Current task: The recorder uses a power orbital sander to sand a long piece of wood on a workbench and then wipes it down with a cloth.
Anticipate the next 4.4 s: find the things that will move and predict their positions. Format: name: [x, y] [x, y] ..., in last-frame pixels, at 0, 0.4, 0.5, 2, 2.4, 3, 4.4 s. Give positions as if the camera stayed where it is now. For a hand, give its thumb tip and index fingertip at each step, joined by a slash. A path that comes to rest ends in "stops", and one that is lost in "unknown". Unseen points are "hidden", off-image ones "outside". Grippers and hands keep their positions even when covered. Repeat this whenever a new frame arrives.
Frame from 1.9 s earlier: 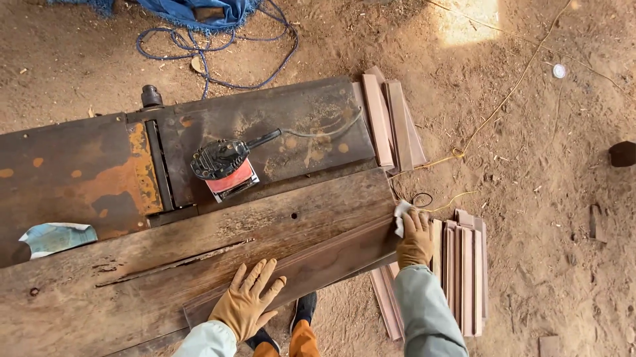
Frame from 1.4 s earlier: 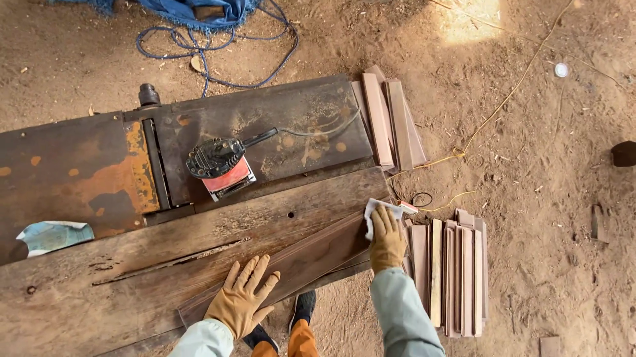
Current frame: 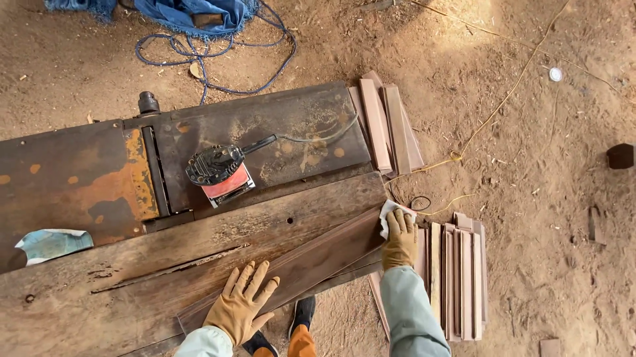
small white cloth: [395, 215] [356, 237] [394, 217] [344, 235] [344, 234] [380, 224] [313, 268]
left hand: [272, 315]/[275, 277] [270, 317]/[272, 278] [270, 315]/[272, 278] [271, 316]/[273, 279] [271, 320]/[275, 282] [270, 320]/[258, 271] [271, 324]/[245, 268]
right hand: [383, 227]/[381, 216] [351, 243]/[346, 238] [373, 229]/[366, 230] [364, 224]/[361, 222] [373, 222]/[367, 220] [371, 232]/[367, 226] [333, 277]/[314, 257]

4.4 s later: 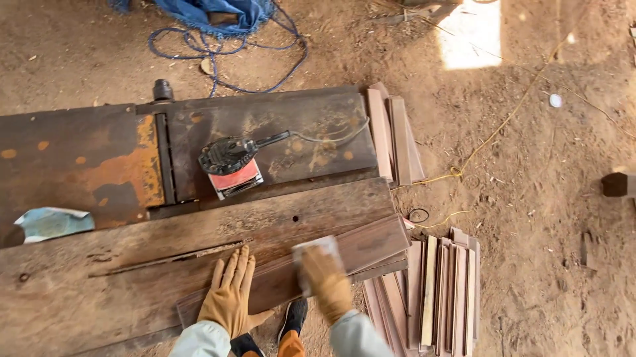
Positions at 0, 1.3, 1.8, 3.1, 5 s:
small white cloth: [316, 259] [350, 249] [358, 244] [329, 259] [313, 265]
dark brown wooden plank: [294, 272] [298, 271] [300, 266] [297, 270] [303, 262]
left hand: [273, 311]/[250, 254] [275, 308]/[251, 252] [275, 304]/[252, 249] [276, 305]/[251, 251] [284, 298]/[259, 244]
right hand: [336, 269]/[317, 248] [344, 258]/[339, 242] [345, 262]/[343, 241] [334, 272]/[320, 258] [326, 267]/[321, 249]

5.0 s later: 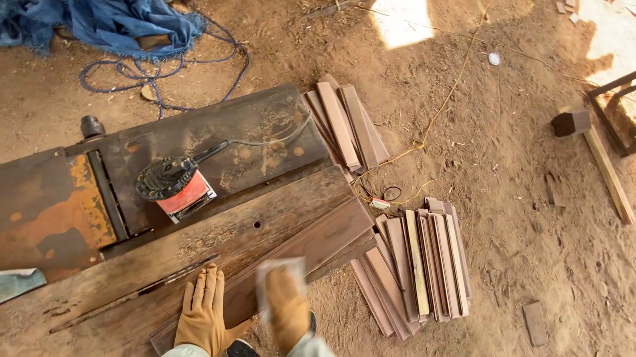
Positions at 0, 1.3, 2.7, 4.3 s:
small white cloth: [279, 281] [381, 219] [377, 222] [306, 245]
dark brown wooden plank: [264, 281] [268, 295] [284, 278] [279, 260]
left hand: [250, 321]/[214, 272] [258, 336]/[219, 287] [351, 257]/[323, 224] [190, 333]/[201, 345]
right hand: [293, 279]/[285, 263] [378, 215]/[374, 216] [381, 227]/[374, 222] [293, 249]/[283, 240]

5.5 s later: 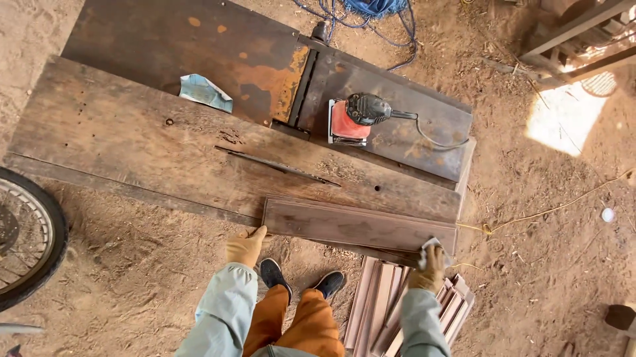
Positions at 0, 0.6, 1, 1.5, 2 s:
small white cloth: [431, 251] [358, 240] [405, 248] [424, 251] [422, 218]
dark brown wooden plank: [360, 227] [359, 227] [361, 227] [364, 229] [339, 221]
left hand: [263, 226]/[264, 231] [264, 226]/[266, 232] [264, 226]/[265, 233] [268, 225]/[270, 232] [245, 231]/[243, 245]
right hand: [364, 247]/[363, 225] [352, 259]/[339, 232] [397, 251]/[388, 232] [412, 251]/[413, 239] [412, 233]/[402, 222]

